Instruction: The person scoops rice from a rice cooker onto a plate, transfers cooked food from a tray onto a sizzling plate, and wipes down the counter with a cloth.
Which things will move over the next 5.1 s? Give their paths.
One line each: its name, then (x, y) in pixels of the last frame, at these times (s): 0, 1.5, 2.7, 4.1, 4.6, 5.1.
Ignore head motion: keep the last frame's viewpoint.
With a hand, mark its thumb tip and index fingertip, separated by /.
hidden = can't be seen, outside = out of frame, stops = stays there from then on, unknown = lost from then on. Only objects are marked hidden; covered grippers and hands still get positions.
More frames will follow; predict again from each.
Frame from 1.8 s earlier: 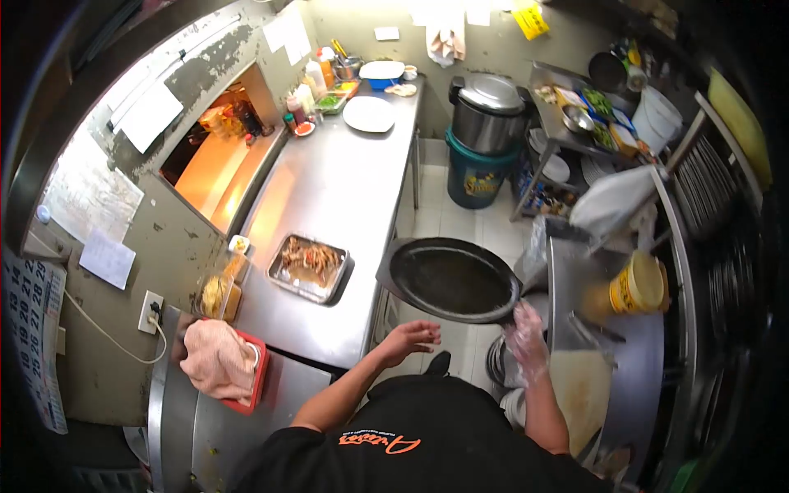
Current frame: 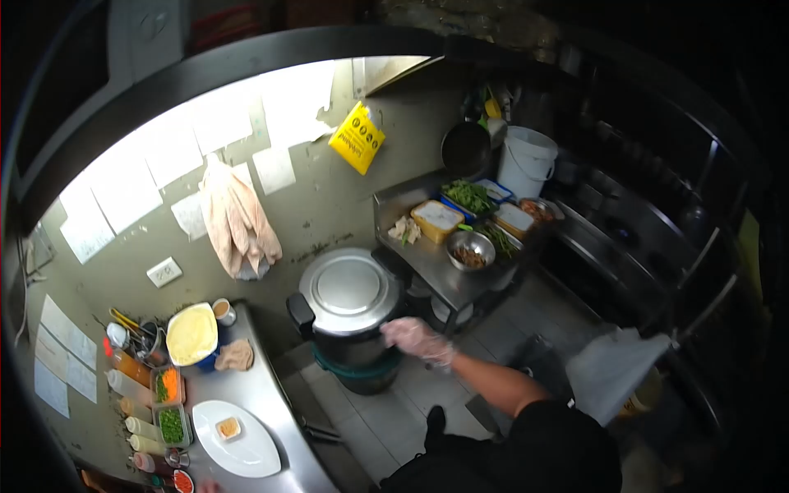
left hand: (215, 481)/(202, 469) outside outside outside (298, 5)/outside outside
right hand: (401, 316)/(401, 320) outside outside outside outside outside

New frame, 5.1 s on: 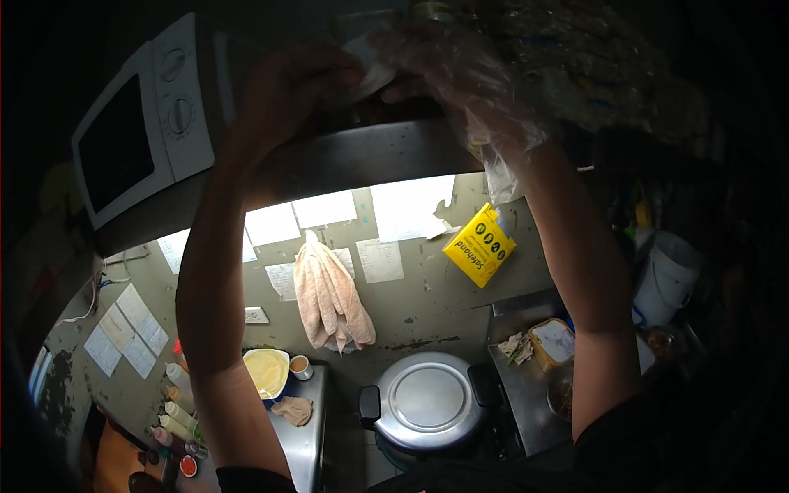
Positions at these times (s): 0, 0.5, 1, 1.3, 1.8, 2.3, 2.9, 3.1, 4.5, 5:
white paper napkin: (367, 68) (294, 362) (289, 478) outside outside (139, 492) (124, 488) outside (134, 491) outside
left hand: (347, 79)/(352, 71) (230, 75)/(234, 62) (289, 442)/(300, 445) (227, 491)/(230, 479) outside outside outside outside outside outside
right hand: (388, 59)/(376, 45) (466, 31)/(457, 32) (307, 456)/(264, 442) outside outside (142, 485)/(144, 488) (134, 486)/(136, 487) (152, 492)/outside (142, 487)/(143, 489) outside

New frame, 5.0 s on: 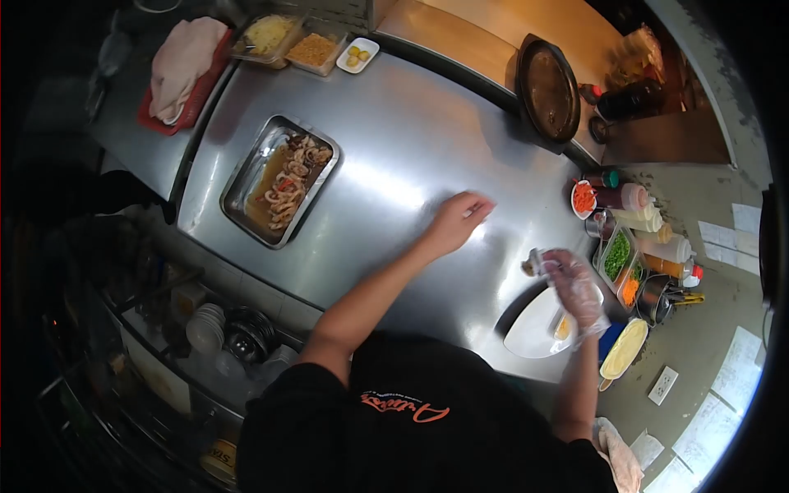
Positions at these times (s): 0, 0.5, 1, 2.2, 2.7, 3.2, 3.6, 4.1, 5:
white paper napkin: (536, 263) (555, 250) (547, 239) (554, 236) stops
rectangular steel tray: (280, 181) (270, 167) (358, 162) (484, 247) (497, 238) stops
cooked squid pieces: (293, 180) (278, 167) (369, 158) (485, 241) (485, 228) stops
left hand: (482, 204)/(485, 199) (239, 190)/(226, 176) (331, 213)/(317, 192) (485, 287)/(490, 270) (593, 307)/(601, 298) (673, 340)/(686, 321) (688, 302)/(681, 298) (679, 303)/(674, 297) (693, 309)/(687, 303)
right hand: (552, 258)/(550, 253) (555, 266)/(553, 259) (555, 250)/(556, 241) (694, 325)/(692, 328) (706, 327)/(704, 329) (707, 337)/(705, 339) (675, 321)/(684, 318) (701, 335)/(701, 334) (685, 317)/(689, 310)

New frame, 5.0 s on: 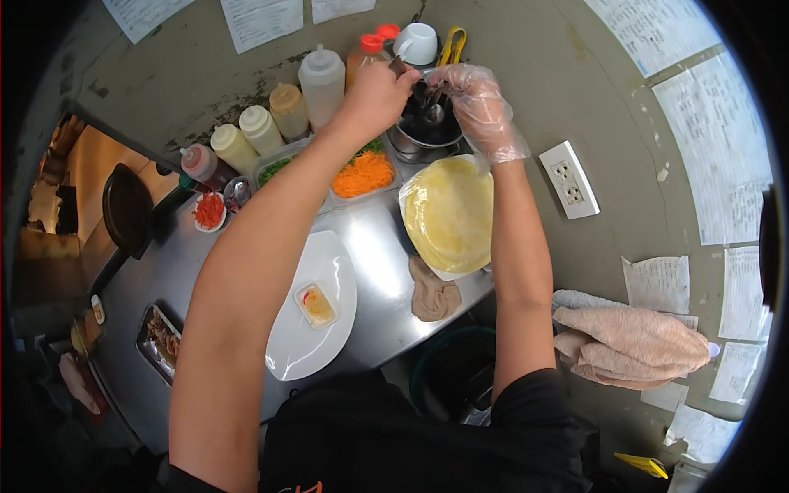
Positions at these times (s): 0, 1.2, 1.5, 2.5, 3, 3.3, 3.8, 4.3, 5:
rectangular steel tray: (159, 343) (175, 347) (158, 350) (102, 270) (102, 265) (101, 269) (101, 265) (102, 270) (100, 259)
steel tongs with dark grips: (413, 81) (168, 361) (115, 341) (83, 202) (70, 248) (75, 227) (77, 239) (70, 227) (72, 218)
cooked squid pieces: (164, 338) (180, 333) (167, 339) (112, 259) (110, 254) (112, 260) (112, 257) (113, 264) (111, 255)
left hand: (416, 71)/(410, 79) (175, 381)/(177, 386) (155, 384)/(159, 388) (92, 301)/(96, 312) (91, 299)/(96, 307) (90, 301)/(95, 310) (90, 298)/(94, 308) (89, 302)/(94, 310) (86, 292)/(91, 301)
right hand: (447, 89)/(435, 75) (180, 355)/(175, 342) (127, 333)/(111, 326) (85, 181)/(82, 178) (70, 228)/(69, 226) (76, 208)/(72, 205) (76, 218)/(73, 217) (72, 212)/(69, 207) (72, 202)/(69, 195)

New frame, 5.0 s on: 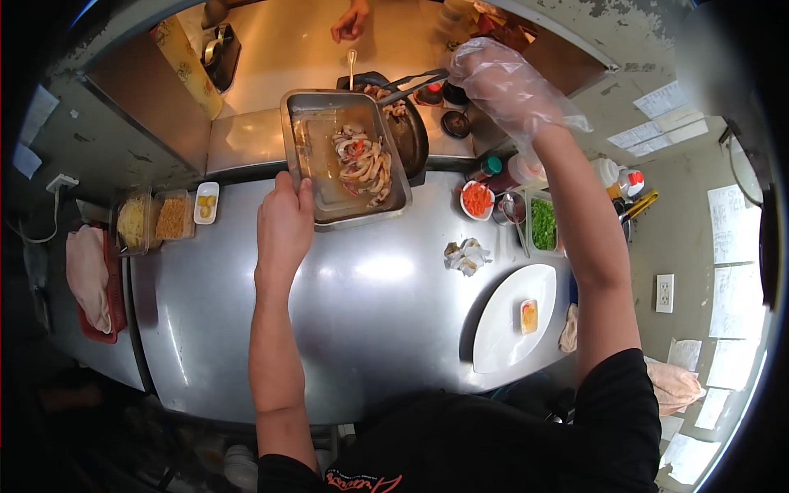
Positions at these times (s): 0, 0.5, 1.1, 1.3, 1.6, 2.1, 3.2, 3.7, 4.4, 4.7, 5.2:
rectangular steel tray: (345, 155) (350, 162) (333, 165) (333, 155) (350, 153) (331, 150) (328, 131) (331, 122) (340, 84) (340, 74) (343, 50)
steel tongs with dark grips: (413, 85) (394, 115) (405, 92) (408, 98) (396, 144) (414, 123) (416, 122) (424, 137) (406, 103) (392, 95) (375, 62)
cooked squid pieces: (362, 163) (368, 167) (353, 174) (356, 167) (368, 167) (388, 120) (389, 128) stops
left hand: (306, 180)/(295, 196) (310, 184)/(298, 200) (293, 189)/(282, 208) (294, 181)/(282, 198) (307, 176)/(294, 191) (295, 171)/(283, 184) (292, 153)/(278, 164) (300, 141)/(287, 149) (316, 104)/(299, 112) (320, 98)/(302, 105) (323, 64)/(305, 69)
right hand: (465, 82)/(452, 67) (452, 107)/(442, 98) (451, 82)/(439, 74) (472, 92)/(444, 72) (454, 123)/(426, 111) (470, 105)/(463, 101) (478, 121)/(463, 109) (483, 132)/(471, 125) (478, 110)/(461, 94) (455, 99)/(438, 85) (427, 64)/(418, 59)

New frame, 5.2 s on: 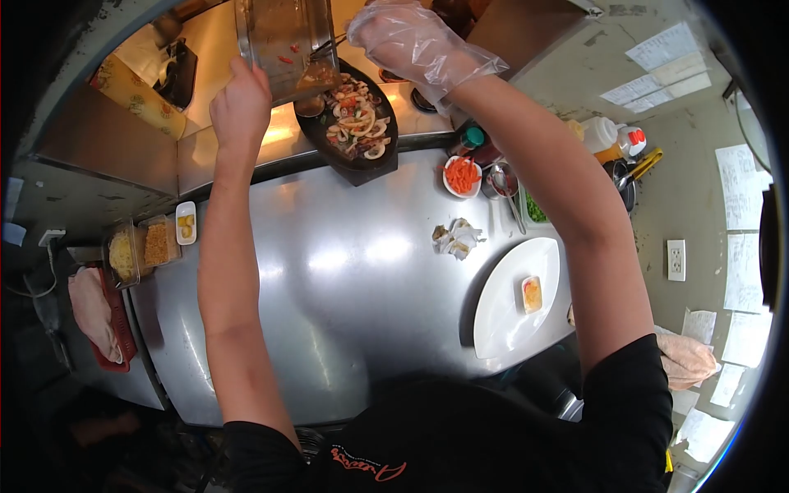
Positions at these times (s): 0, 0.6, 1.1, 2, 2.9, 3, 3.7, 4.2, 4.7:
rectangular steel tray: (286, 43) (302, 45) (269, 161) (303, 324) stops
steel tongs with dark grips: (328, 47) (346, 69) (322, 166) (304, 322) stops
left hand: (260, 66)/(244, 76) (267, 64)/(251, 71) (247, 222)/(243, 224) (247, 389)/(244, 383) (221, 355)/(217, 349) (220, 355)/(217, 350) (220, 356)/(218, 350) (219, 356)/(217, 350) (234, 329)/(224, 313)
right hand: (369, 41)/(359, 37) (387, 53)/(378, 53) (380, 239)/(375, 203) (562, 187)/(553, 174) (200, 153)/(208, 153) (151, 223)/(158, 221) (277, 136)/(284, 126) (345, 74)/(349, 73) (334, 243)/(342, 226)

